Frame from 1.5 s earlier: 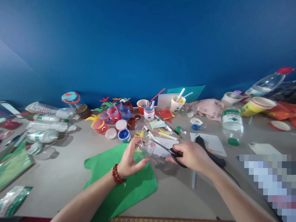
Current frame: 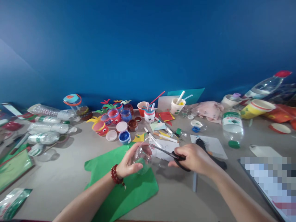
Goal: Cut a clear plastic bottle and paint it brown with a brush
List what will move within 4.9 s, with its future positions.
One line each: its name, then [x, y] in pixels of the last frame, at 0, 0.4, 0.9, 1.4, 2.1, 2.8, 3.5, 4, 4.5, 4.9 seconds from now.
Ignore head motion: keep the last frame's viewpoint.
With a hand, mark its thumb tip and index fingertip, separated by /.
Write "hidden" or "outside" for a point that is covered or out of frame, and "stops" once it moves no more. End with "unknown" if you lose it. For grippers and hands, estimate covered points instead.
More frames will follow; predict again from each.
clear cut plastic bottle: [145, 157] [148, 159] [145, 163] [149, 168] [148, 171] [148, 155] [146, 163] stops
black-handled scissors: [170, 155] [171, 157] [170, 157] [170, 159] [169, 161] [168, 154] [169, 157] [169, 157] [169, 156] [169, 153]
left hand: [141, 168]/[147, 146] [146, 174]/[151, 148] [140, 169]/[151, 150] [143, 176]/[156, 159] [140, 173]/[157, 164] [140, 158]/[147, 146] [140, 163]/[150, 152] [138, 160]/[151, 153] [138, 162]/[153, 154] [138, 162]/[152, 151]
right hand: [168, 160]/[186, 163] [169, 165]/[187, 164] [168, 164]/[186, 164] [169, 169]/[186, 165] [167, 173]/[183, 167] [166, 162]/[183, 162] [168, 166]/[185, 165] [167, 165]/[184, 165] [166, 163]/[183, 164] [165, 164]/[177, 163]

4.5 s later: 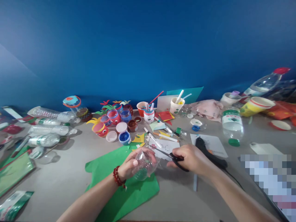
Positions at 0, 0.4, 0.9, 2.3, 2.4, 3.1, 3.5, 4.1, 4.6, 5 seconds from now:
clear cut plastic bottle: [145, 165] [145, 164] [149, 153] [148, 152] [148, 152] [142, 160] [143, 167] [143, 167] [143, 167] [145, 159]
left hand: [138, 162]/[153, 154] [138, 163]/[152, 151] [142, 158]/[143, 141] [141, 152]/[141, 139] [142, 153]/[140, 140] [137, 149]/[148, 149] [140, 152]/[154, 163] [140, 152]/[153, 160] [138, 150]/[154, 161] [142, 174]/[148, 147]
right hand: [166, 162]/[183, 163] [165, 163]/[177, 163] [164, 163]/[176, 161] [165, 161]/[177, 159] [164, 160]/[177, 159] [164, 162]/[176, 161] [164, 167]/[178, 165] [165, 166]/[181, 165] [165, 163]/[180, 164] [166, 159]/[181, 161]

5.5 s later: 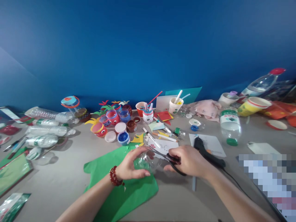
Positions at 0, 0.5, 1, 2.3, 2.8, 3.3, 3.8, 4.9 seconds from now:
clear cut plastic bottle: [147, 162] [146, 162] [146, 160] [154, 175] [155, 175] [156, 178] [153, 173] [155, 175]
left hand: [149, 179]/[149, 150] [147, 180]/[149, 150] [146, 178]/[148, 149] [155, 194]/[158, 165] [156, 198]/[159, 167] [157, 200]/[159, 167] [155, 191]/[157, 167] [156, 193]/[157, 166]
right hand: [164, 168]/[179, 164] [163, 167]/[181, 163] [162, 161]/[178, 163] [165, 168]/[169, 170] [166, 170]/[167, 170] [167, 171]/[169, 170] [166, 170]/[169, 170] [167, 167]/[169, 168]

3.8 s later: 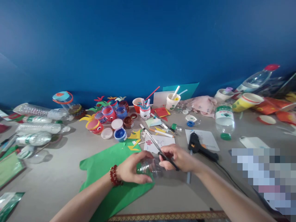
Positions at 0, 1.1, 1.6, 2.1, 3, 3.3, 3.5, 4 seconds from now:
clear cut plastic bottle: [150, 168] [152, 170] [150, 169] [146, 160] [146, 151] [149, 152] [151, 154] [150, 159]
black-handled scissors: [162, 154] [162, 152] [168, 150] [170, 138] [162, 150] [173, 145] [164, 150] [162, 150]
left hand: [152, 186]/[154, 162] [152, 188]/[154, 161] [151, 185]/[153, 162] [145, 178]/[147, 149] [142, 155]/[140, 138] [148, 158]/[144, 140] [151, 162]/[148, 143] [154, 168]/[151, 147]
right hand: [162, 165]/[165, 164] [163, 162]/[165, 163] [165, 159]/[169, 159] [162, 145]/[168, 146] [158, 158]/[170, 156] [161, 151]/[161, 148] [156, 157]/[155, 151] [155, 160]/[157, 157]

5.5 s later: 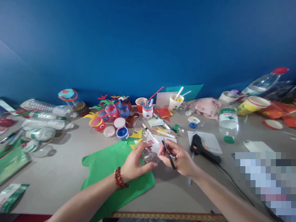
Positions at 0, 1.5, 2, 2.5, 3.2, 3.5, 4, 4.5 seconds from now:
clear cut plastic bottle: [152, 158] [153, 160] [154, 167] [155, 164] [148, 153] [147, 150] [147, 145] [148, 149]
black-handled scissors: [166, 150] [168, 149] [168, 150] [167, 149] [169, 143] [165, 148] stops
left hand: [157, 165]/[153, 147] [157, 169]/[154, 149] [151, 162]/[157, 158] [157, 181]/[157, 152] [149, 167]/[145, 138] [151, 161]/[140, 137] [146, 154]/[138, 134] [149, 159]/[141, 137]
right hand: [159, 156]/[163, 154] [159, 156]/[163, 153] [162, 158]/[162, 152] [161, 154]/[163, 151] [165, 149]/[168, 150] [162, 156]/[173, 156] [160, 153]/[172, 153] [162, 153]/[171, 154]

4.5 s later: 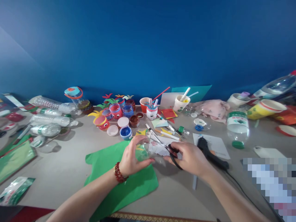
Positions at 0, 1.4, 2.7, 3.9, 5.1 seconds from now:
clear cut plastic bottle: [152, 151] [151, 148] [146, 146] [157, 162] [149, 157]
left hand: [153, 161]/[146, 138] [145, 151]/[145, 135] [134, 134]/[143, 138] [158, 177]/[159, 150] [153, 170]/[147, 144]
right hand: [167, 156]/[176, 157] [165, 155]/[174, 157] [163, 157]/[169, 156] [163, 156]/[168, 161] [165, 159]/[175, 160]

